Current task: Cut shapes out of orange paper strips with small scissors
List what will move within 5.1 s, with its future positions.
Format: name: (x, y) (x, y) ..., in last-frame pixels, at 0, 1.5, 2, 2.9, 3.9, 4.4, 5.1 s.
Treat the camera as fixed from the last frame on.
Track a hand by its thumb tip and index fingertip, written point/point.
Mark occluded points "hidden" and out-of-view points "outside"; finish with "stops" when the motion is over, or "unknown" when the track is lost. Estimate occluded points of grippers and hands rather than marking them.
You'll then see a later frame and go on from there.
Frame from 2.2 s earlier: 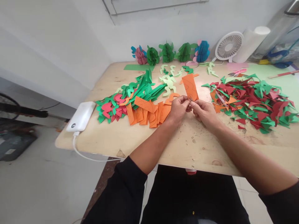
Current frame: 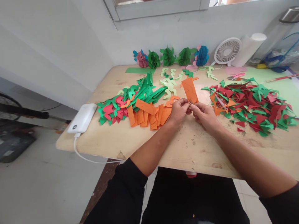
orange paper strip: (190, 91) (190, 91) (190, 91) (190, 91) (189, 90) (188, 89) (180, 87)
left hand: (191, 106)/(192, 105) (191, 106)/(191, 106) (191, 105)/(191, 106) (191, 105)/(191, 106) (191, 104)/(190, 105) (190, 103)/(189, 104) (183, 99)/(182, 101)

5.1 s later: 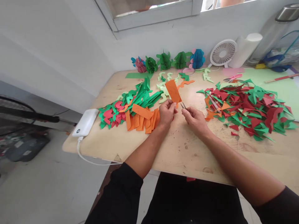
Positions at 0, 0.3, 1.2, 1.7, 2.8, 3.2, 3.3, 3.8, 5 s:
orange paper strip: (173, 91) (177, 93) (176, 93) (173, 92) (175, 94) (174, 93) (175, 93) (179, 94) (181, 95)
left hand: (176, 103)/(175, 105) (178, 104)/(177, 106) (178, 105)/(177, 107) (177, 103)/(175, 104) (181, 104)/(177, 108) (180, 104)/(176, 107) (180, 104)/(176, 108) (183, 105)/(179, 108) (185, 106)/(181, 110)

